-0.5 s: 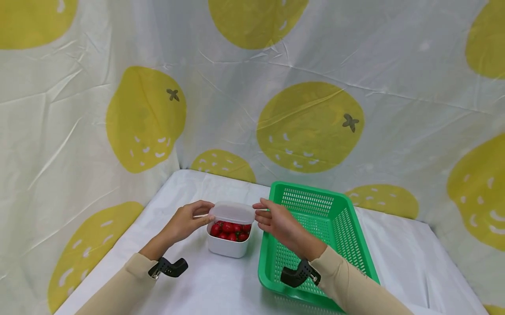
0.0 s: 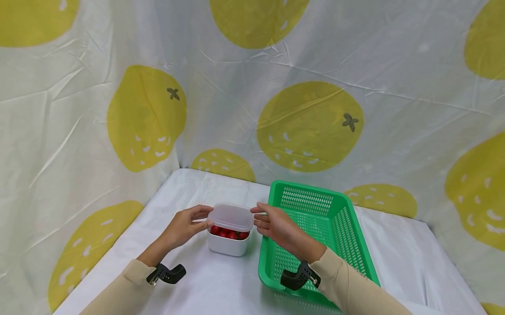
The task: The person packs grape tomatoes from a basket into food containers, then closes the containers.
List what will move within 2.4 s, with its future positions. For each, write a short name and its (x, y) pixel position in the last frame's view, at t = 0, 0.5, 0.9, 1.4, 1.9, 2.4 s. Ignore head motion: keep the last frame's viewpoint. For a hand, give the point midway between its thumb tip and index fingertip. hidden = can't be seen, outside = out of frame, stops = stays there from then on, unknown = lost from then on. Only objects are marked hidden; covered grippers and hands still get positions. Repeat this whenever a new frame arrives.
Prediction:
left hand: (218, 218) (216, 222) (216, 224) (220, 214) (228, 221) (226, 224)
right hand: (259, 208) (256, 211) (255, 213) (254, 210) (246, 220) (245, 225)

